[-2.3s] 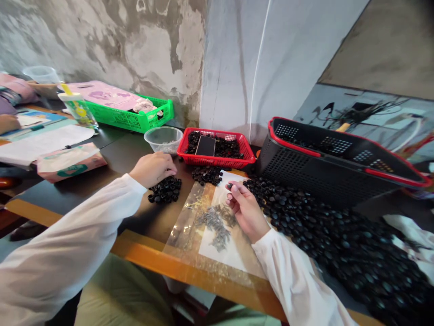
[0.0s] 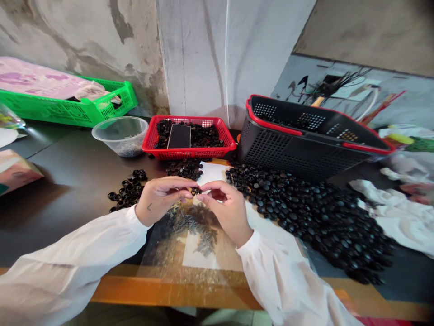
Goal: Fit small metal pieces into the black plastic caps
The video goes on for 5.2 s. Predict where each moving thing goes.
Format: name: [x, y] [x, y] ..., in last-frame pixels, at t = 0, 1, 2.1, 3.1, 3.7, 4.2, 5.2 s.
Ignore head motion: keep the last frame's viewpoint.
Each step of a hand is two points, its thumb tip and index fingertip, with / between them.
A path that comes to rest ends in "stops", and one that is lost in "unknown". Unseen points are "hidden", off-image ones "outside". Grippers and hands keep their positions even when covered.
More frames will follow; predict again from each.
black plastic cap: [193, 191] [194, 192] [196, 195] [197, 197] [195, 199] [196, 204] hidden
left hand: [192, 193]/[196, 185] [195, 195]/[196, 187] [196, 198]/[196, 184] [199, 204]/[200, 192] [192, 199]/[200, 194] [195, 203]/[197, 195] [180, 179]/[186, 174]
right hand: [196, 195]/[200, 191] [196, 196]/[200, 192] [195, 197]/[193, 186] [195, 202]/[197, 185] [192, 204]/[194, 186] [192, 207]/[196, 192] [260, 167]/[260, 161]

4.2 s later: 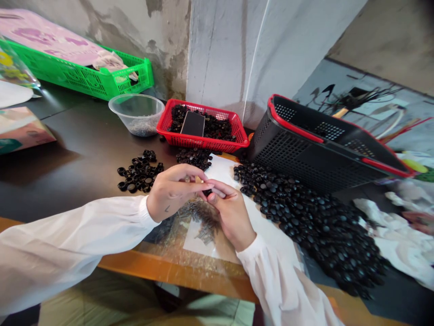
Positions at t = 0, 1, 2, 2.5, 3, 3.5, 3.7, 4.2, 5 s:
left hand: [205, 191]/[208, 184] [194, 165]/[200, 162] [209, 220]/[218, 213] [205, 195]/[213, 194] [196, 165]/[205, 166] [218, 169]/[216, 169] [221, 170]/[223, 168] [212, 172]/[216, 165] [207, 170]/[210, 164]
right hand: [204, 194]/[207, 181] [271, 168]/[272, 163] [228, 199]/[226, 196] [223, 206]/[222, 204] [227, 201]/[220, 203] [213, 197]/[209, 195] [227, 174]/[222, 172] [223, 179]/[226, 176] [217, 182]/[219, 176]

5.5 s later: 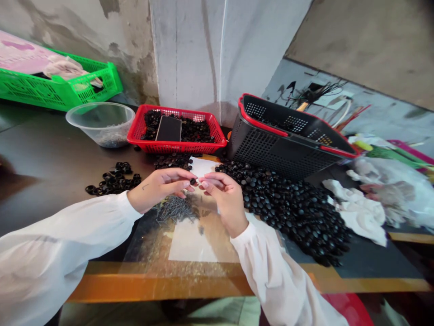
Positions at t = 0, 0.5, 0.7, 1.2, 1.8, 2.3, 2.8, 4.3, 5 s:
small black plastic insert: [193, 182] [194, 184] [194, 184] [198, 186] [198, 184] [198, 185] [188, 194] [190, 195] hidden
black plastic cap: hidden hidden hidden hidden hidden [164, 170] [182, 193] [187, 195] [187, 195]
left hand: [192, 183]/[195, 179] [195, 188]/[196, 182] [195, 187]/[196, 184] [199, 187]/[203, 194] [140, 173]/[145, 172] [167, 174]/[165, 165] [187, 205]/[186, 190] [187, 195]/[192, 187] [187, 196]/[190, 187]
right hand: [201, 182]/[204, 177] [200, 184]/[200, 181] [199, 185]/[198, 180] [195, 191]/[195, 180] [195, 186]/[196, 180] [195, 190]/[200, 180] [183, 199]/[188, 192] [185, 198]/[191, 197] [184, 200]/[194, 187]

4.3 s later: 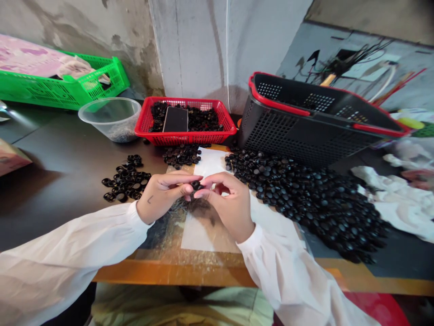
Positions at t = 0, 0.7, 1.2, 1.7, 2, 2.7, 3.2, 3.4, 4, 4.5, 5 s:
small black plastic insert: hidden hidden hidden hidden hidden hidden [197, 160] [194, 168] [190, 172] [191, 172] [200, 164]
left hand: [196, 186]/[200, 178] [196, 187]/[199, 178] [203, 210]/[203, 162] [204, 198]/[209, 176] [192, 183]/[197, 177] [193, 190]/[198, 191] [185, 168]/[189, 167] [187, 169]/[189, 167] [185, 171]/[189, 172] [187, 174]/[192, 163] [147, 155]/[131, 161]
right hand: [194, 189]/[199, 187] [193, 191]/[203, 177] [194, 195]/[192, 181] [195, 195]/[191, 185] [237, 161]/[234, 151] [200, 163]/[197, 156] [198, 163]/[195, 158] [194, 173]/[194, 165] [190, 175]/[190, 169] [189, 176]/[191, 168] [200, 166]/[201, 161]

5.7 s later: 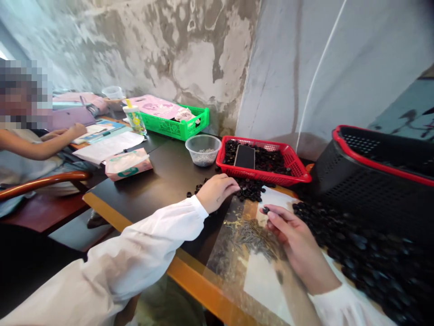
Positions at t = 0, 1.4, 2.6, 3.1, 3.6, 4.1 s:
black plastic cap: hidden [256, 209] [258, 212] [259, 212] [259, 216] [262, 220]
left hand: [239, 186]/[238, 189] [258, 215]/[255, 204] [261, 218]/[257, 208] [260, 217]/[256, 207] [259, 220]/[262, 212] [268, 240]/[270, 198]
right hand: [267, 212]/[266, 206] [264, 216]/[262, 207] [263, 217]/[262, 211] [266, 218]/[261, 209] [261, 221]/[264, 202] [263, 225]/[258, 210]

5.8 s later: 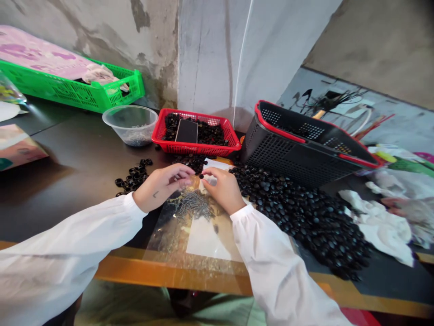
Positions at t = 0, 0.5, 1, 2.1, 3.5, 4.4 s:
small black plastic insert: [201, 176] [194, 179] [193, 182] [199, 174] [191, 181] [189, 183]
left hand: [191, 180]/[194, 176] [193, 182]/[190, 168] [191, 183]/[188, 162] [154, 159]/[146, 158] [189, 186]/[187, 176] [188, 187]/[189, 180]
right hand: [203, 179]/[201, 174] [194, 183]/[192, 178] [194, 185]/[191, 180] [197, 177]/[198, 172] [194, 184]/[191, 179] [192, 186]/[190, 179]

